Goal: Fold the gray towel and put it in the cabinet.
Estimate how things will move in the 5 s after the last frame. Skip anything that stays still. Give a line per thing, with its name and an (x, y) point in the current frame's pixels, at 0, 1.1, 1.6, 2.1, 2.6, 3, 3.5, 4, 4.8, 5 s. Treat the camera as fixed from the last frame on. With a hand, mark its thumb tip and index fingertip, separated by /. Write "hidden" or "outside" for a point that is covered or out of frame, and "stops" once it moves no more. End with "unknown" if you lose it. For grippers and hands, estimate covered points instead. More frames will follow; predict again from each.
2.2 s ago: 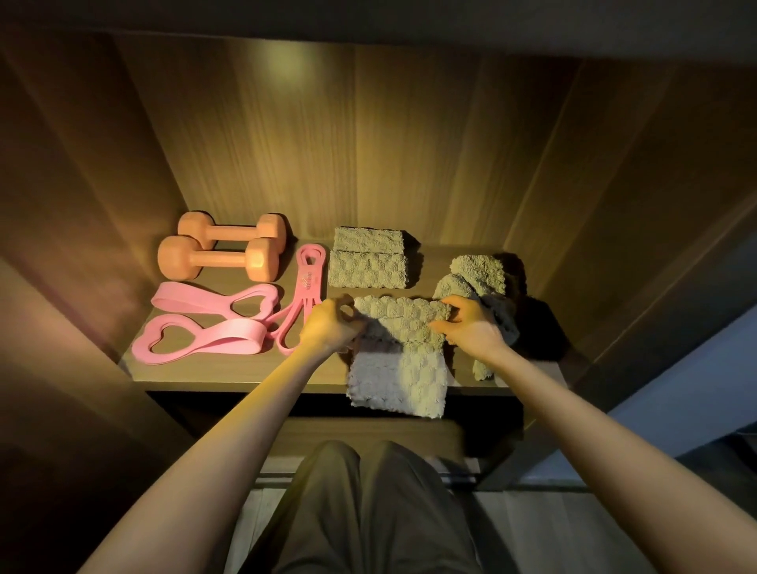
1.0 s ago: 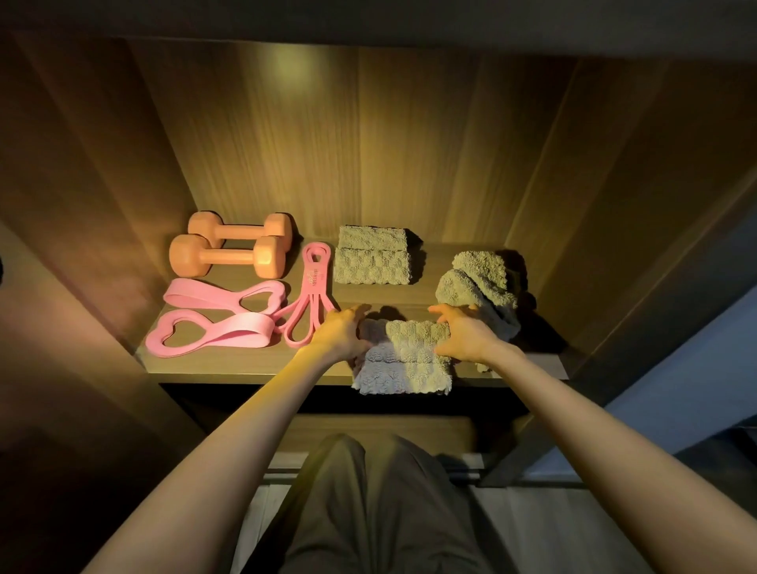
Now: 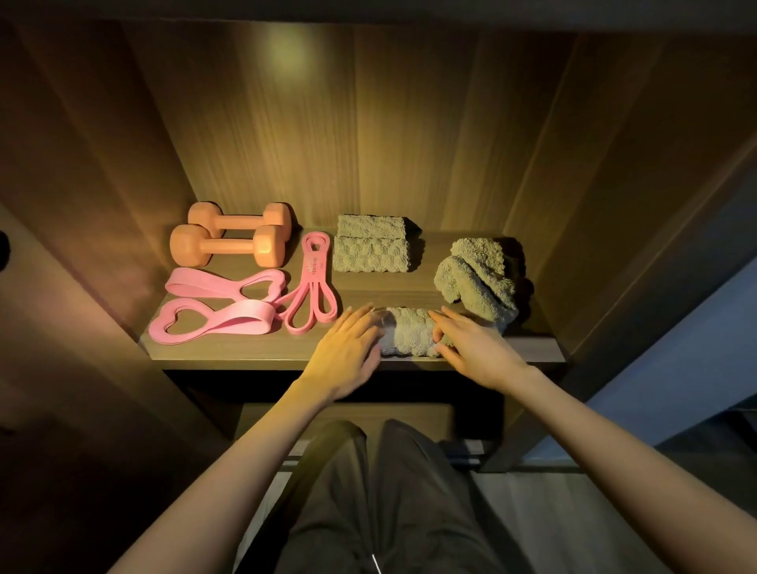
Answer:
gray textured towel: (407, 331) (365, 276) (363, 272) (366, 275) (372, 279) stops
gray textured towel: (477, 283) (477, 283) (477, 283) (477, 283) (477, 283) (478, 286) (487, 303) (443, 369) (400, 403) (417, 394)
left hand: (381, 347)/(379, 339) (338, 287)/(352, 260) (354, 269)/(351, 239) (354, 254)/(346, 246) (366, 252)/(363, 233) (421, 284)/(420, 261) (480, 319)/(462, 258) (396, 316)/(389, 307) (347, 346)/(354, 311) (343, 326)/(347, 325)
right hand: (437, 345)/(441, 343) (409, 286)/(373, 259) (379, 268)/(378, 239) (381, 261)/(383, 237) (409, 253)/(408, 229) (475, 317)/(481, 287) (498, 267)/(488, 259) (480, 276)/(466, 264) (474, 307)/(468, 304) (480, 318)/(475, 310)

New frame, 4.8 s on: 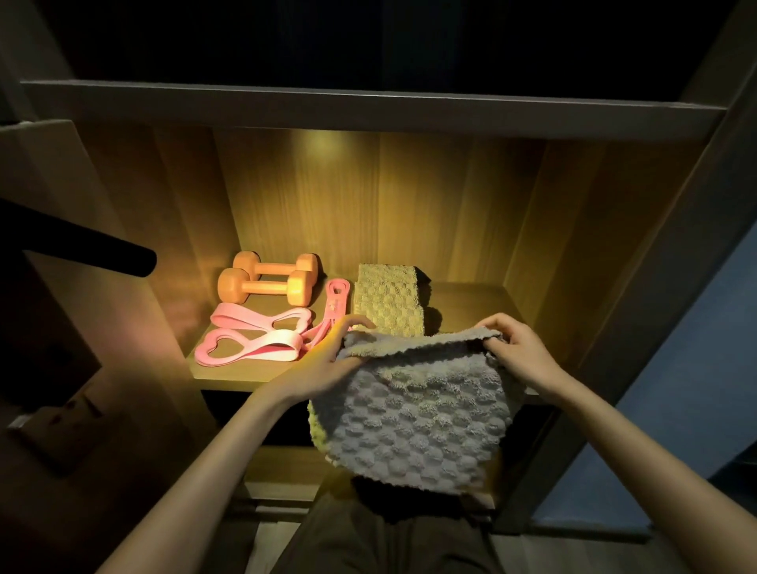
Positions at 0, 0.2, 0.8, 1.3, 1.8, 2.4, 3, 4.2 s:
gray textured towel: (414, 408) (428, 405) (427, 347) (430, 348) (430, 362) (430, 366) (433, 364) (461, 358)
left hand: (371, 360)/(377, 331) (367, 346)/(369, 347) (370, 286)/(371, 294) (373, 313)/(381, 299) (379, 351)/(384, 352) (380, 356)/(362, 331) (366, 344)/(374, 337) (426, 375)/(429, 362)
right hand: (475, 334)/(471, 331) (481, 343)/(476, 337) (490, 296)/(490, 309) (488, 305)/(477, 305) (500, 370)/(486, 366) (488, 357)/(498, 348) (497, 347)/(491, 334) (491, 362)/(478, 347)

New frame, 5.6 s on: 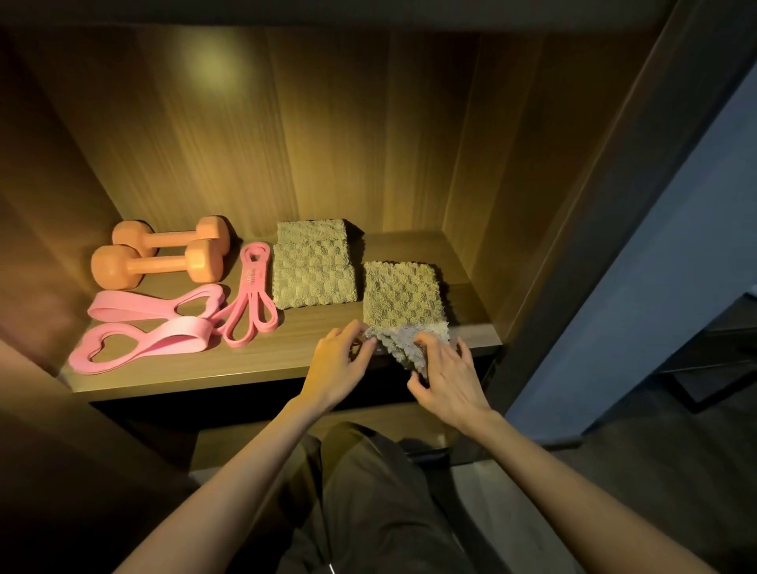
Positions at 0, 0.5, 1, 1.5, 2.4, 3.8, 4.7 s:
gray textured towel: (405, 314) (400, 310) (405, 311) (408, 312) (408, 315) (402, 314) (407, 329)
left hand: (376, 338)/(372, 341) (377, 327)/(373, 338) (362, 316)/(358, 327) (377, 308)/(374, 311) (352, 357)/(383, 333) (383, 332)/(394, 322) (379, 312)/(364, 331)
right hand: (412, 374)/(418, 341) (426, 358)/(431, 324) (444, 332)/(443, 303) (429, 338)/(448, 314) (440, 360)/(412, 331) (439, 333)/(411, 309) (430, 323)/(435, 310)

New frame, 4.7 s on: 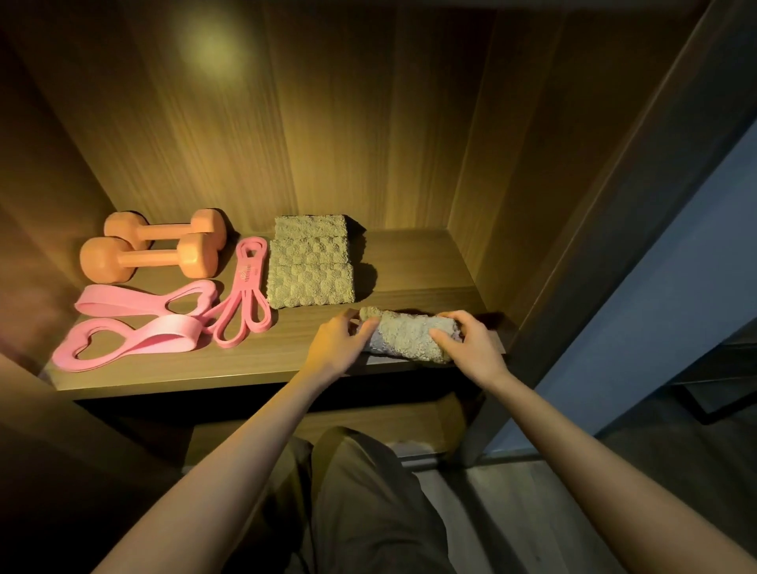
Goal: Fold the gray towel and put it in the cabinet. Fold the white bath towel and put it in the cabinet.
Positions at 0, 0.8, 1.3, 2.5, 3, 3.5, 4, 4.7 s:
gray textured towel: (407, 335) (386, 338) (317, 327) (308, 311) (304, 310) (308, 301) stops
left hand: (377, 316)/(361, 335) (363, 348)/(369, 324) (294, 346)/(305, 319) (296, 298)/(290, 271) (290, 294)/(292, 272) (291, 287)/(287, 255) (337, 284)/(332, 248) (428, 185)/(416, 175)
right hand: (431, 330)/(436, 315) (413, 354)/(395, 322) (354, 335)/(329, 317) (326, 312)/(324, 278) (324, 303)/(325, 272) (331, 287)/(329, 259) (376, 291)/(379, 266) (497, 215)/(480, 180)

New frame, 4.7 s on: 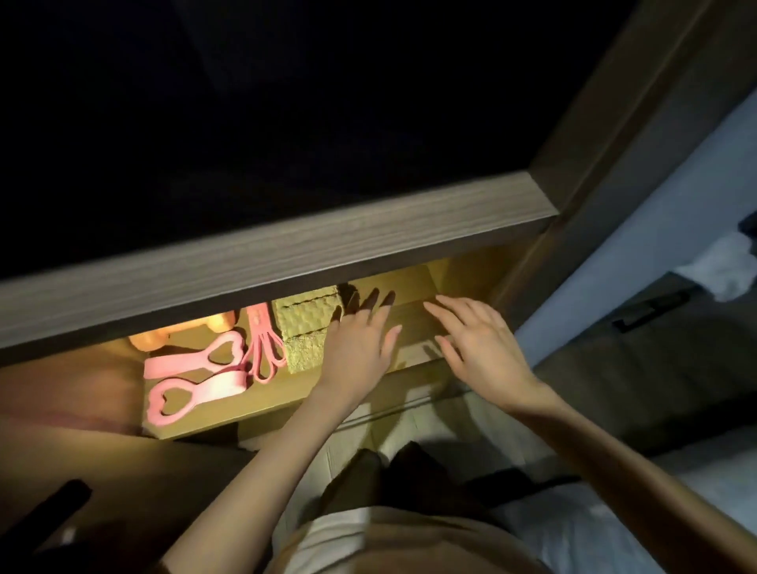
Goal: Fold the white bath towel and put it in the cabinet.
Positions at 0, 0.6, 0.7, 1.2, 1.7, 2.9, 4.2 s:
white bath towel: (721, 266) (721, 266) (721, 266) (721, 266) (721, 266) (721, 266) outside
left hand: (399, 322)/(389, 298) (576, 361)/(585, 325) (621, 366)/(632, 332) outside outside (713, 216)/(676, 220) outside
right hand: (441, 338)/(430, 306) (648, 390)/(667, 347) (700, 395)/(726, 351) outside outside outside/(739, 174) outside

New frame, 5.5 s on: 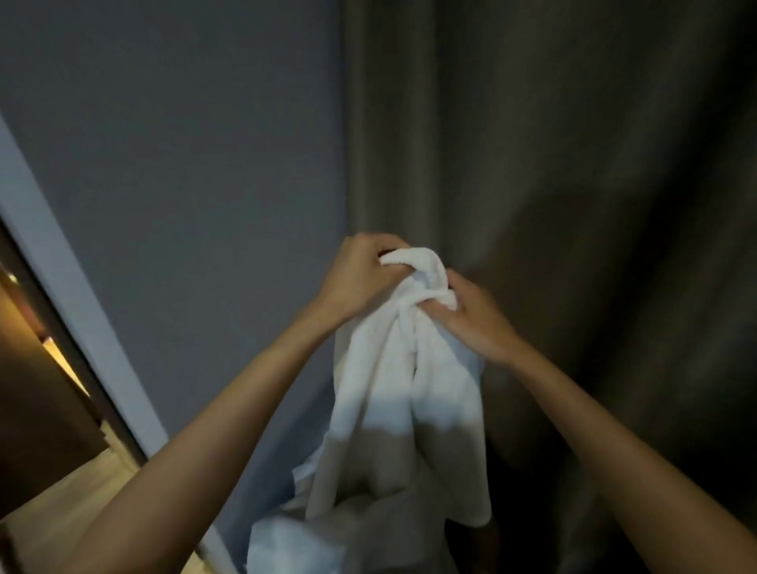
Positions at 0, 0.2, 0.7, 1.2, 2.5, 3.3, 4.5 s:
white bath towel: (396, 408) (413, 389) (399, 387) (357, 424) (366, 487) (358, 488) (384, 487)
left hand: (405, 262)/(416, 261) (417, 282)/(413, 261) (332, 226)/(345, 228) (379, 289)/(376, 292) (378, 357)/(377, 358) (363, 337)/(365, 343) (375, 344)/(385, 335)
right hand: (415, 291)/(416, 284) (461, 233)/(456, 221) (483, 258)/(486, 244) (367, 324)/(369, 310) (401, 373)/(414, 354) (365, 378)/(367, 362) (403, 369)/(419, 346)

